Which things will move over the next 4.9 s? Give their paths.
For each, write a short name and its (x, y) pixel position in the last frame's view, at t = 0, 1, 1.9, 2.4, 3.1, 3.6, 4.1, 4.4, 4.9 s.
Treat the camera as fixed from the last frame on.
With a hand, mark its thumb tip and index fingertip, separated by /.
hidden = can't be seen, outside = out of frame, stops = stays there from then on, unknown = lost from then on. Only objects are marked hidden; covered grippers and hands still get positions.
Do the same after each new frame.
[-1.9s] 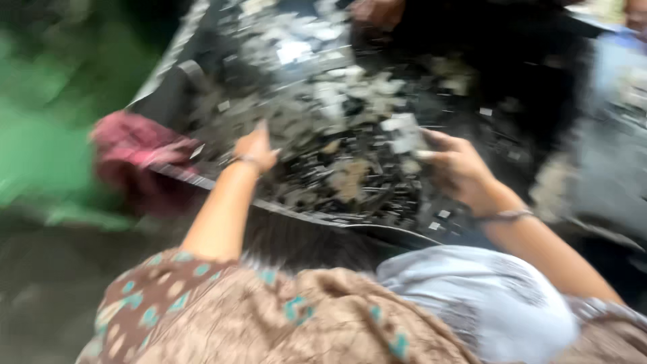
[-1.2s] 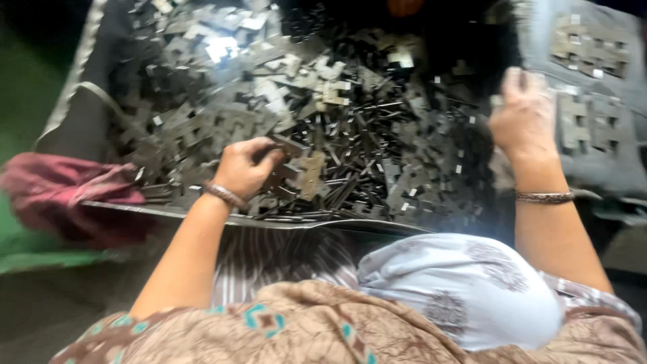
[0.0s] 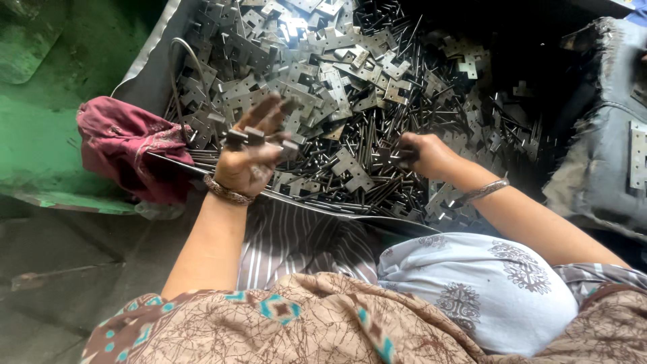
notched steel hinge leaf: (259, 138) (275, 124) (500, 76) outside hidden hidden hidden hidden hidden
notched steel hinge leaf: (404, 154) (429, 134) (501, 90) outside hidden hidden hidden hidden hidden
notched steel hinge leaf: hidden hidden hidden (287, 79) (311, 98) (316, 169) (281, 133) (310, 155) (437, 95)
notched steel hinge leaf: (352, 170) (352, 170) (352, 170) (352, 170) (337, 175) (371, 156) (413, 122) (384, 126) (446, 110)
left hand: (273, 147)/(273, 89) (291, 124)/(290, 123) (311, 126)/(294, 104) (289, 115)/(278, 98) (297, 106)/(292, 99) (313, 180)/(308, 170) (294, 138)/(291, 138) (319, 136)/(327, 126) (305, 175)/(298, 137)
right hand: (404, 162)/(401, 148) (428, 124)/(430, 117) (513, 104)/(509, 85) outside (360, 188)/(326, 180) (378, 163)/(365, 155) (419, 105)/(416, 95) (390, 136)/(390, 97) (451, 120)/(449, 89)

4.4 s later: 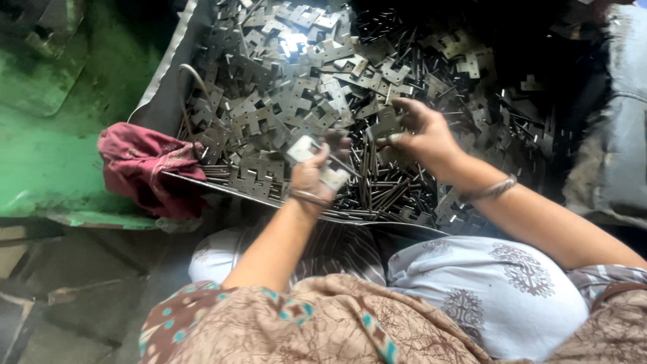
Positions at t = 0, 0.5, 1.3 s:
notched steel hinge leaf: (317, 162) (439, 96) outside
notched steel hinge leaf: (388, 129) (449, 111) outside
left hand: (324, 143)/(332, 133) (313, 182)/(304, 145) (210, 158)/(203, 150)
right hand: (395, 139)/(392, 101) (455, 119)/(450, 90) (524, 182)/(516, 159)

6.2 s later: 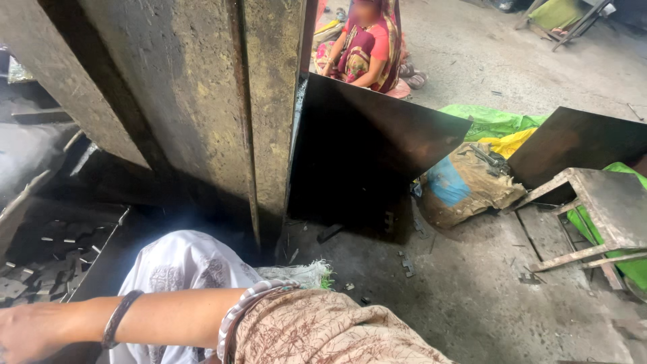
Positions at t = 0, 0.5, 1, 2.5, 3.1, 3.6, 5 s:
right hand: outside (11, 351)/(21, 342) outside outside outside outside outside

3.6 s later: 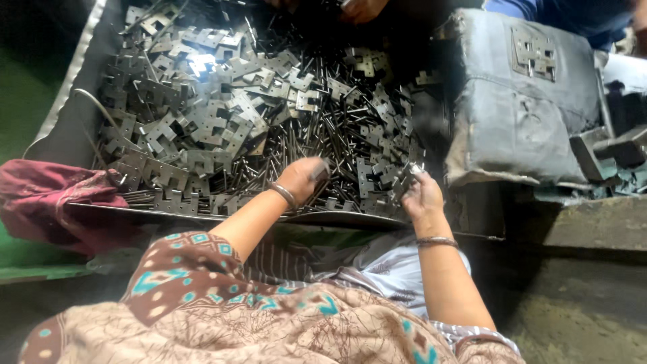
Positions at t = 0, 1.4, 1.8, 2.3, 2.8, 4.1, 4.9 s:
notched steel hinge leaf: (319, 172) (490, 136) (524, 118) (534, 128) (534, 128) hidden hidden
notched steel hinge leaf: (406, 182) (491, 143) (528, 120) (542, 131) (542, 131) hidden hidden
notched steel hinge leaf: hidden hidden hidden (248, 141) (216, 142) (239, 180) (511, 100)
notched steel hinge leaf: hidden hidden hidden hidden (387, 209) (343, 156) (514, 104)
left hand: (314, 172)/(321, 171) (271, 146)/(247, 129) (247, 159)/(233, 129) (243, 151)/(237, 141) (220, 155)/(208, 137) (260, 166)/(268, 153) (229, 169)/(201, 160)
right hand: (409, 171)/(410, 165) (491, 141)/(505, 118) (490, 139)/(499, 121) (396, 228)/(391, 202) (403, 218)/(394, 197) (350, 165)/(345, 145) (508, 122)/(512, 101)

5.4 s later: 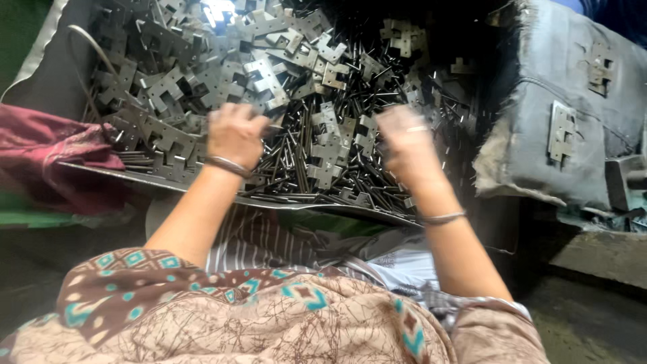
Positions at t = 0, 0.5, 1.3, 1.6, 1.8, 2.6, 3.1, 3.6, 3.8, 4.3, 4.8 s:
notched steel hinge leaf: (253, 121) (250, 115) (296, 158) (288, 123) (259, 136) (393, 131) (564, 130) (561, 129) (561, 129) (561, 129) hidden
notched steel hinge leaf: hidden (316, 168) (366, 161) (372, 168) (374, 170) (398, 141) (569, 132) (570, 132) (570, 132) (570, 132) hidden
notched steel hinge leaf: hidden hidden hidden hidden hidden hidden hidden (229, 85) (191, 86) (261, 136) (308, 156)
notched steel hinge leaf: hidden hidden hidden hidden hidden hidden hidden (326, 175) (323, 174) (367, 149) (320, 166)
left hand: (252, 129)/(258, 125) (267, 108)/(274, 105) (291, 162)/(292, 162) (293, 131)/(301, 126) (277, 113)/(284, 112) (317, 144)/(309, 127) (247, 141)/(256, 106) (232, 87)/(227, 80) (219, 92)/(208, 70) (262, 142)/(264, 133) (294, 124)/(319, 128)
right hand: (400, 147)/(386, 125) (345, 168)/(326, 156) (380, 160)/(377, 147) (385, 167)/(382, 153) (386, 171)/(383, 155) (417, 151)/(414, 127) (530, 126)/(550, 103) (348, 182)/(325, 169) (349, 180)/(328, 168) (378, 157)/(375, 141) (334, 168)/(334, 140)

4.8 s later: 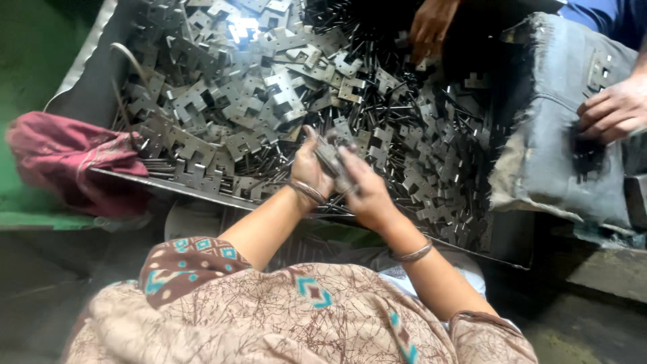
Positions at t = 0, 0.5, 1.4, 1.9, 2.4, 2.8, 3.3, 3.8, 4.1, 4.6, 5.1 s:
notched steel hinge leaf: (329, 160) (591, 137) (578, 146) (578, 146) (578, 146) hidden hidden hidden hidden hidden hidden
notched steel hinge leaf: (339, 170) (588, 142) (587, 149) (587, 149) (587, 149) hidden hidden hidden hidden hidden hidden
notched steel hinge leaf: hidden hidden (271, 91) (312, 146) (308, 135) (353, 146) (580, 129) (576, 153) stops
notched steel hinge leaf: hidden hidden (355, 142) (402, 165) (392, 164) (364, 154) (583, 131) (586, 154) stops
notched steel hinge leaf: hidden hidden hidden hidden hidden hidden hidden hidden (262, 108) (279, 127) (291, 112)
notched steel hinge leaf: hidden hidden hidden hidden hidden hidden hidden hidden (348, 152) (354, 172) (369, 175)
left hand: (315, 130)/(338, 135) (298, 125)/(304, 105) (273, 94)/(273, 63) (305, 141)/(307, 139) (314, 120)/(319, 120) (360, 142)/(363, 143) (280, 118)/(270, 92) (282, 143)/(283, 127) (270, 116)/(266, 103) (286, 133)/(276, 127) (283, 123)/(285, 122)
right hand: (352, 173)/(352, 146) (560, 142)/(590, 118) (367, 174)/(351, 161) (402, 179)/(405, 163) (396, 172)/(394, 157) (375, 172)/(377, 140) (583, 153)/(611, 120) (363, 182)/(340, 157) (358, 176)/(342, 165) (372, 171)/(365, 164) (368, 178)/(370, 162)

